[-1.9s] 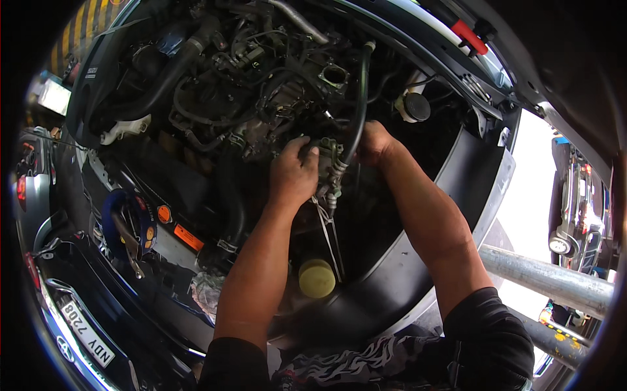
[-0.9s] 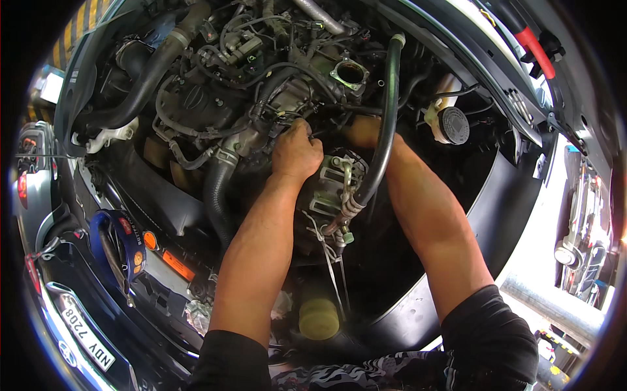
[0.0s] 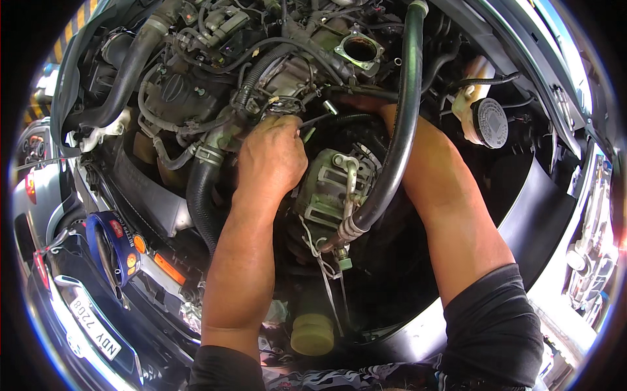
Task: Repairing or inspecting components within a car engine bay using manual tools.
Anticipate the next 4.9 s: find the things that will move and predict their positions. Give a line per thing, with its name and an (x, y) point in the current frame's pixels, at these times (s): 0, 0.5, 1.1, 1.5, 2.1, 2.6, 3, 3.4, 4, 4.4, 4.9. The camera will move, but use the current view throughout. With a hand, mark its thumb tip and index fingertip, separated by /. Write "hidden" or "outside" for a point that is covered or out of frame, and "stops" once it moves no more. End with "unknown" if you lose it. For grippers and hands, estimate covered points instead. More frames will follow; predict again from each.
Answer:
metal socket wrench: (315, 119) (328, 104) (328, 95) (326, 96) (321, 94) (324, 99) (326, 103) (326, 101) (333, 105) (327, 105) (327, 110)
left hand: (294, 132)/(294, 123) (305, 119)/(307, 115) (298, 93)/(304, 89) (311, 105)/(306, 104) (306, 96)/(301, 97) (343, 101)/(339, 101) (316, 126)/(314, 123) (316, 125)/(312, 125) (323, 127)/(321, 129) (318, 126)/(317, 125) (324, 126)/(325, 117)
right hand: (332, 96)/(336, 82) (336, 97)/(340, 80) (344, 98)/(348, 86) (338, 101)/(343, 87) unknown

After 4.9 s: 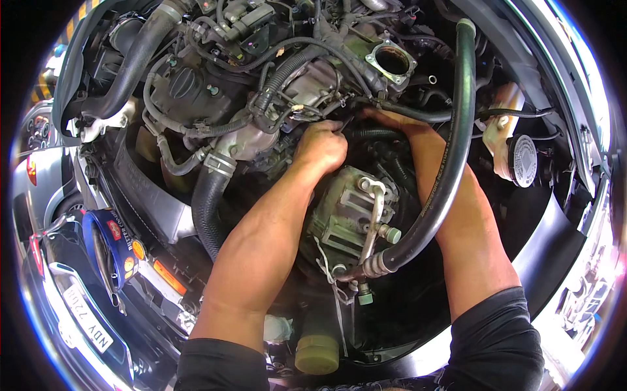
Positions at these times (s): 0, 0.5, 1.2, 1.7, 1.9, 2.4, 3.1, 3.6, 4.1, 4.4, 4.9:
metal socket wrench: (348, 120) (346, 122) (347, 122) (347, 127) (350, 125) (349, 126) (344, 125) (351, 122) (343, 129) (329, 140) (285, 242)
left hand: (344, 138)/(344, 127) (343, 132)/(343, 123) (341, 131)/(343, 127) (341, 139)/(341, 134) (347, 137)/(346, 130) (346, 138)/(344, 132) (340, 140)/(330, 137) (349, 131)/(345, 139) (337, 138)/(330, 137) (322, 166)/(315, 160) (272, 279)/(267, 264)
right hand: (365, 115)/(363, 99) (363, 115)/(362, 99) (363, 115)/(363, 107) (362, 113)/(363, 103) (362, 110)/(363, 99) (363, 108)/(363, 93) (364, 111)/(361, 98) (362, 111)/(360, 102) (362, 111)/(359, 102) (363, 111)/(357, 99) (378, 111)/(366, 112)

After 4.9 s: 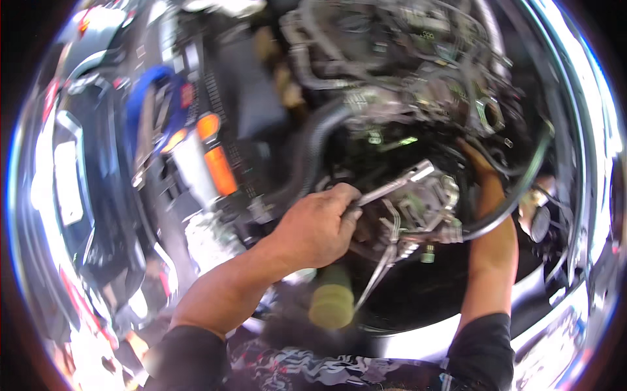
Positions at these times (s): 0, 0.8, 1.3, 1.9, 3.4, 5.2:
left hand: (356, 214)/(353, 201) (159, 110)/(161, 101) (248, 171)/(221, 147) (357, 211)/(356, 186) (423, 140)/(424, 140) (227, 218)/(215, 202)
right hand: (460, 140)/(448, 135) (475, 244)/(485, 229) (460, 275)/(473, 253) (454, 168)/(464, 154) (426, 148)/(437, 134) (445, 156)/(455, 140)

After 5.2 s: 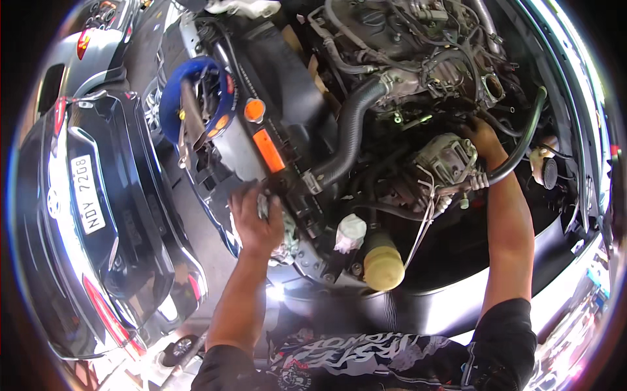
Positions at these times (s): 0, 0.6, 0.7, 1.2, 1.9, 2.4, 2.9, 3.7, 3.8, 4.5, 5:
crumpled pale green rag: (277, 235) (277, 235) (277, 235) (269, 240) (279, 172) (282, 165) (285, 164) stops
left hand: (277, 194)/(265, 179) (259, 138)/(239, 132) (258, 138)/(240, 132) (279, 220)/(265, 203) (292, 154)/(289, 126) (286, 162)/(283, 130) (287, 160)/(280, 128) (289, 164)/(284, 133) stops
right hand: (459, 129)/(465, 115) (497, 255)/(507, 237) (486, 271)/(498, 253) (388, 320)/(401, 302) (411, 123)/(422, 120) (453, 87)/(453, 93) (450, 75)/(458, 106) (449, 81)/(453, 103) (453, 78)/(455, 105) (447, 75)/(462, 103) (453, 80)/(460, 99)

